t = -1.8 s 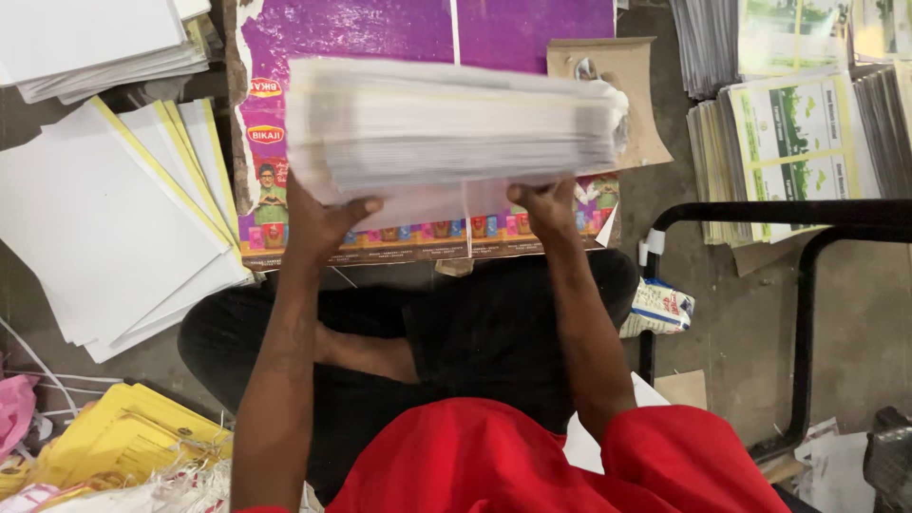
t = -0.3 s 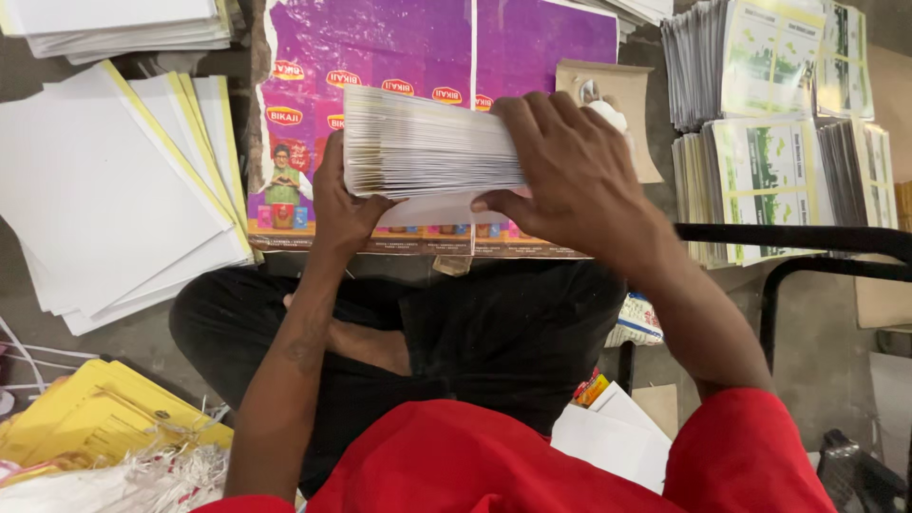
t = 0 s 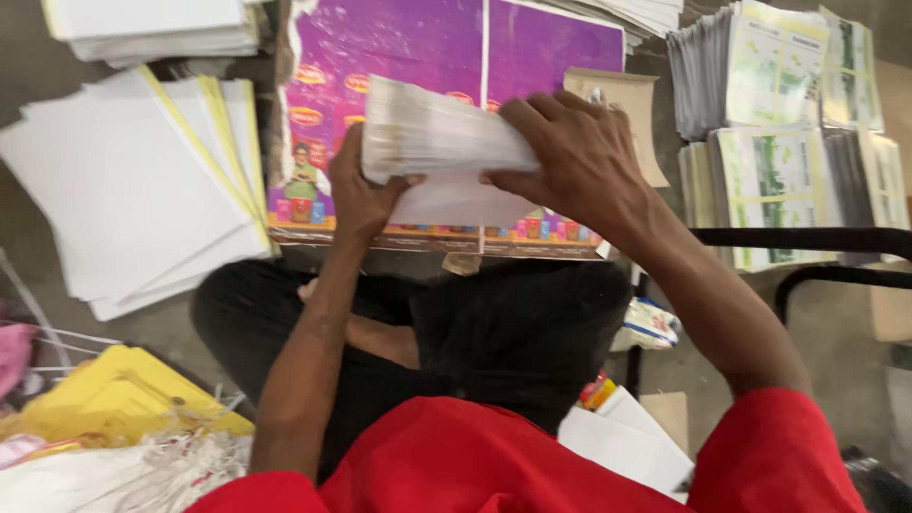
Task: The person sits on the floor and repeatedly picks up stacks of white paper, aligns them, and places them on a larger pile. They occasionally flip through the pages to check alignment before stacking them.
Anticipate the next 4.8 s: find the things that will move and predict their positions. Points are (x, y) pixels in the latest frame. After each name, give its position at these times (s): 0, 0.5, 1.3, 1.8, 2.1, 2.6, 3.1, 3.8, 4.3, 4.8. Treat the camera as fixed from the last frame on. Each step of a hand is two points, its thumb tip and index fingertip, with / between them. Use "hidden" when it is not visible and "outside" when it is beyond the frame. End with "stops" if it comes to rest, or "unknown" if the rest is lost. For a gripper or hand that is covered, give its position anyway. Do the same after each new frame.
thick stack of white booklets: (463, 154) (487, 259) (503, 190) (496, 178) (493, 175) (490, 172) (488, 174) (493, 168) (479, 170) (488, 160)
left hand: (430, 170)/(397, 124) (344, 244)/(399, 249) (416, 230)/(395, 195) (428, 224)/(413, 192) (414, 210)/(405, 197) (419, 202)/(406, 181) (411, 209)/(395, 187) (442, 134)/(409, 136) (463, 117)/(436, 100) (469, 117)/(444, 101)
right hand: (486, 188)/(509, 126) (563, 250)/(566, 235) (562, 224)/(578, 201) (552, 226)/(565, 198) (556, 216)/(571, 190) (551, 211)/(563, 189) (550, 215)/(555, 192) (540, 232)/(565, 209) (491, 234)/(513, 230) (519, 233)/(539, 205)

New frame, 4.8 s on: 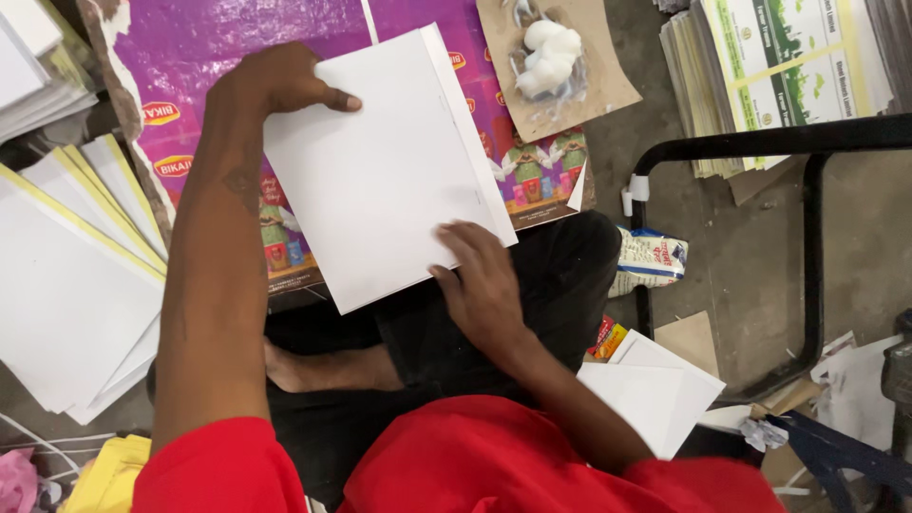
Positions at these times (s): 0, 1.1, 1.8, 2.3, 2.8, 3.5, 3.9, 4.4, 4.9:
thick stack of white booklets: (388, 168) (371, 212) (436, 204) (423, 199) (425, 210) (392, 206) (434, 199) stops
loose white paper sheet: hidden hidden hidden hidden hidden (359, 168) (307, 201) (151, 220) (647, 356)
left hand: (354, 110)/(323, 91) (287, 260)/(279, 240) (281, 243)/(264, 232) (288, 245)/(277, 220) (300, 238)/(286, 215) (321, 225)/(297, 230) (246, 246)/(224, 249) (137, 368)/(97, 373) (466, 300)/(461, 280)
right hand: (438, 265)/(449, 230) (422, 241)/(416, 234) (445, 271)/(443, 243) (707, 393)/(729, 388) (485, 242)/(485, 216) (491, 216)/(489, 200) (504, 223)/(498, 205) (514, 230)/(517, 206) (671, 410)/(703, 375)

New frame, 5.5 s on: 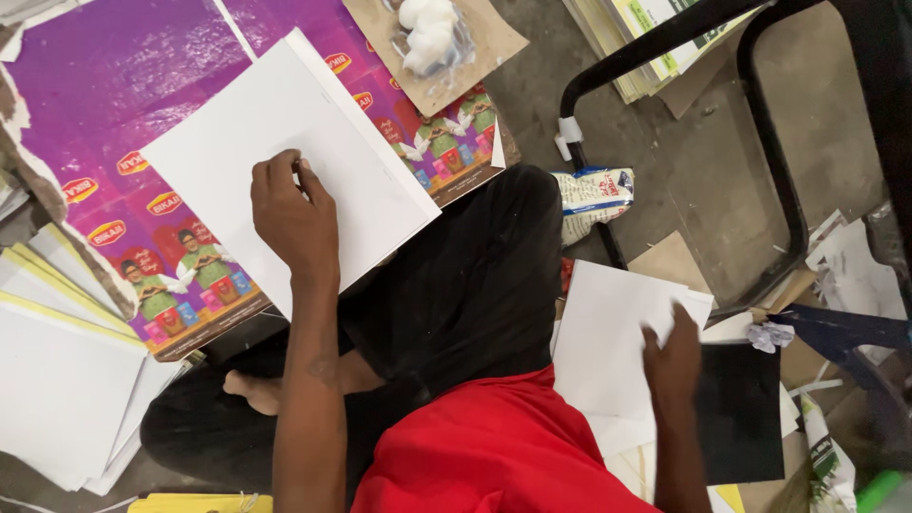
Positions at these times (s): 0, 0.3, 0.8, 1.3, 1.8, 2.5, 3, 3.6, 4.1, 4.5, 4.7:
loose white paper sheet: (627, 345) (584, 322) stops
left hand: (302, 167)/(299, 158) (306, 164)/(302, 156) (303, 168)/(299, 150) (306, 171)/(300, 152) (310, 169)/(302, 152) (310, 178)/(303, 148) (307, 173)/(298, 145) (302, 175)/(294, 149) (321, 156)/(318, 128) (329, 151)/(327, 126) (326, 154)/(328, 128)
right hand: (643, 326)/(676, 302) (539, 178)/(553, 143) (480, 63)/(448, 12) (483, 17)/outside (492, 31)/(469, 18) (326, 54)/(301, 40) (413, 167)/(385, 161) (441, 206)/(427, 165) (397, 159)/(400, 111) (387, 143)/(397, 82) (381, 153)/(380, 93)

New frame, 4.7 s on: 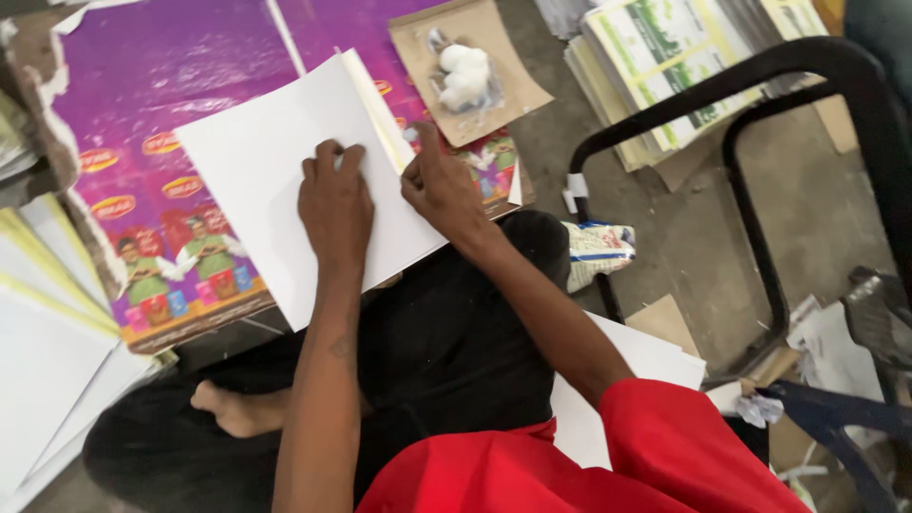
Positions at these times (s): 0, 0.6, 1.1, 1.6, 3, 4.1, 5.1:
white booklet with yellow spine: (306, 182) (309, 188) (304, 185) (299, 189) (306, 197) (289, 194) outside
left hand: (352, 177)/(358, 153) (380, 147)/(343, 162) (370, 150)/(346, 150) (360, 146)/(339, 121) (277, 229)/(220, 235) (247, 235)/(185, 234) (187, 339)/(170, 335)
right hand: (403, 184)/(413, 127) (398, 187)/(408, 134) (363, 108)/(362, 48) (370, 127)/(343, 81) (345, 198)/(333, 115) (412, 280)/(416, 205) (471, 180)/(470, 156)

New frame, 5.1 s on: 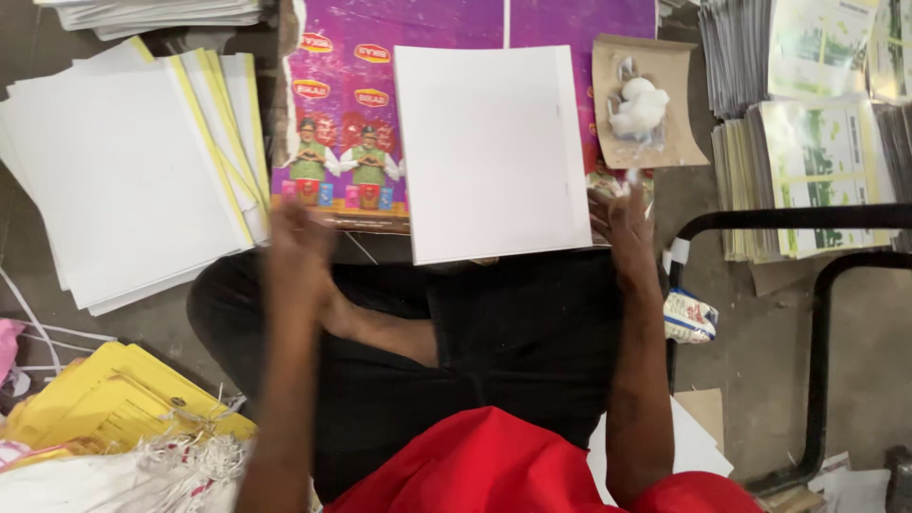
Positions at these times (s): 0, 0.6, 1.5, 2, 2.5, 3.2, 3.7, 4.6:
thick stack of white booklets: (492, 154) (485, 151) (464, 143) (460, 140) (455, 145) (454, 150) (458, 149) (451, 130)
left hand: (320, 224)/(301, 215) (428, 249)/(427, 255) (384, 233)/(386, 233) (385, 233)/(390, 239) (386, 233)/(389, 235) (351, 173)/(368, 187) (405, 107)/(379, 124) (409, 114)/(384, 117)
right hand: (618, 196)/(616, 178) (574, 207)/(611, 182) (526, 212)/(594, 164) (454, 270)/(492, 193) (455, 255)/(467, 195) (454, 251)/(476, 195) (451, 241)/(487, 195) (462, 194)/(543, 135)

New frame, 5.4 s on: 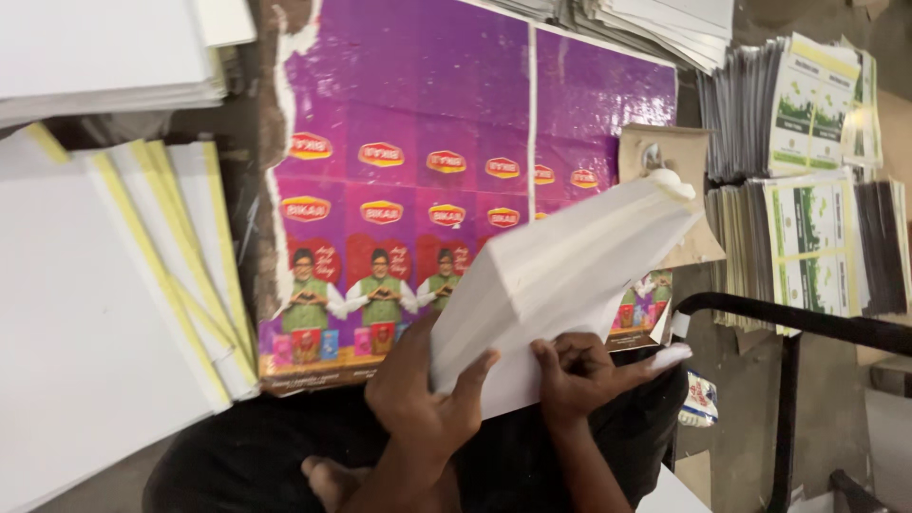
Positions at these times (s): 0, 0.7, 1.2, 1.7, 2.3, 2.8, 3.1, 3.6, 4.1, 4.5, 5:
thick stack of white booklets: (556, 292) (643, 367) (670, 382) (533, 302) (530, 306) (559, 318) (546, 314) stops
left hand: (491, 349)/(444, 312) (542, 432)/(540, 407) (575, 443)/(571, 418) (496, 283)/(451, 276) (466, 274)/(411, 261) (506, 327)/(498, 286) (542, 341)/(568, 306) (553, 337)/(566, 302) (605, 323)/(580, 294) (603, 316)/(578, 289) (600, 310)/(577, 286)
right hand: (542, 342)/(666, 356) (543, 384)/(600, 380) (569, 367)/(658, 370) (550, 326)/(673, 296) (547, 332)/(672, 291) (552, 339)/(670, 293) (548, 335)/(664, 290) (554, 333)/(664, 297) (691, 293)/(689, 243) (628, 217)/(617, 181) (628, 313)/(591, 301)

